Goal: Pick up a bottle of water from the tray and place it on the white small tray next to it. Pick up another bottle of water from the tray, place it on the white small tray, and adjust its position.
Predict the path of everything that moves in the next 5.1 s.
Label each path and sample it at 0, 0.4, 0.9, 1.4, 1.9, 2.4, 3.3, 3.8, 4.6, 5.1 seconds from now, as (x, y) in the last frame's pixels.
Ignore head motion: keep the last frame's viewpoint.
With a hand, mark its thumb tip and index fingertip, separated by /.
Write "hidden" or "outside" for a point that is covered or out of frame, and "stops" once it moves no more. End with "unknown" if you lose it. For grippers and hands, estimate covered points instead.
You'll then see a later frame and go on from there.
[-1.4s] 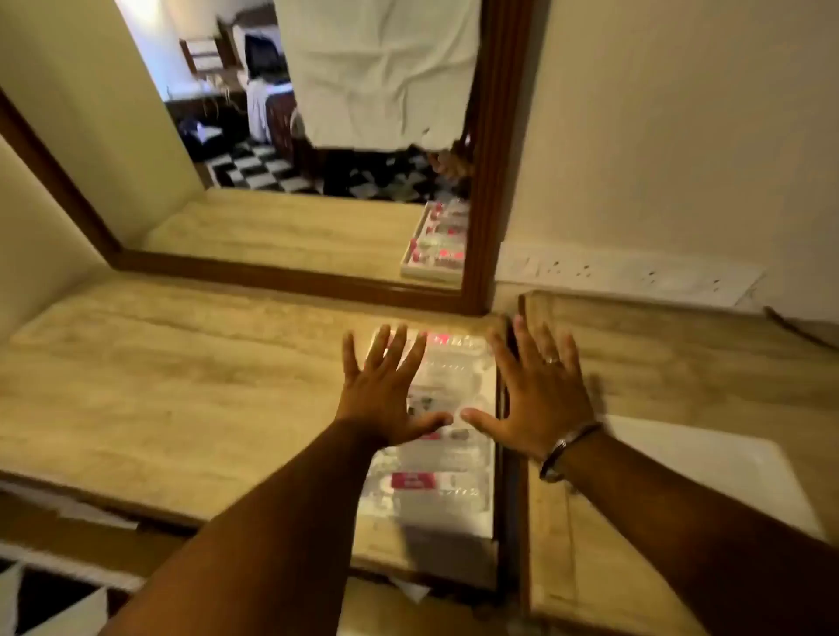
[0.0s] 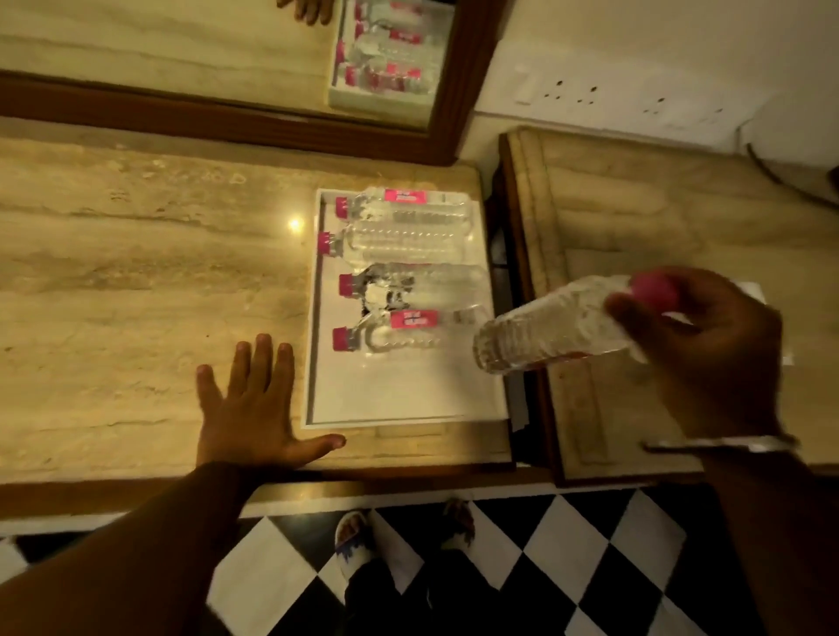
clear water bottle with pink cap: (570, 323) (796, 299) (750, 295) (741, 297) (727, 297) stops
clear water bottle with pink cap: (409, 329) (409, 329) (409, 329) (409, 329) (409, 329) (409, 329) (429, 338) (544, 353) outside outside
left hand: (344, 435)/(281, 348) (431, 441)/(357, 329) (700, 416)/(594, 329) (695, 417)/(598, 328) (641, 429)/(559, 332) (325, 452)/(254, 347) (314, 451)/(281, 348) (349, 450)/(288, 315) (715, 422)/(604, 316) (701, 408)/(586, 320)
right hand: (610, 295)/(631, 281) outside (836, 252)/(830, 238) outside/(834, 236) (656, 358)/(650, 278) (369, 379)/(359, 320) (412, 314)/(443, 287) (595, 326)/(600, 312) outside outside

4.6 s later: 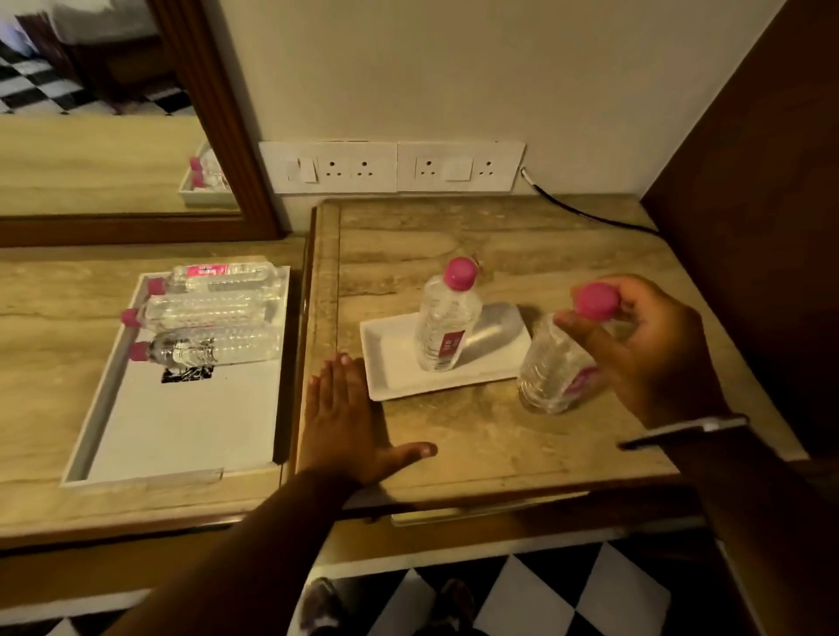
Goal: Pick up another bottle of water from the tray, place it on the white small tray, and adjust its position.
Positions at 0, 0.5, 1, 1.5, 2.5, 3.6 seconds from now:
clear water bottle with pink cap: (447, 319) (447, 319) (447, 319) (447, 319) (399, 321) (405, 312)
clear water bottle with pink cap: (564, 357) (517, 303) (502, 287) (491, 274) (489, 297) (493, 298)
left hand: (436, 444)/(348, 351) (432, 431)/(348, 357) (410, 413)/(343, 356) (482, 354)/(411, 315) (431, 365)/(417, 319) (410, 367)/(386, 293)
right hand: (559, 312)/(578, 293) (516, 254)/(534, 240) (495, 236)/(509, 215) (487, 238)/(477, 224) (473, 348)/(484, 294) (494, 346)/(526, 259)

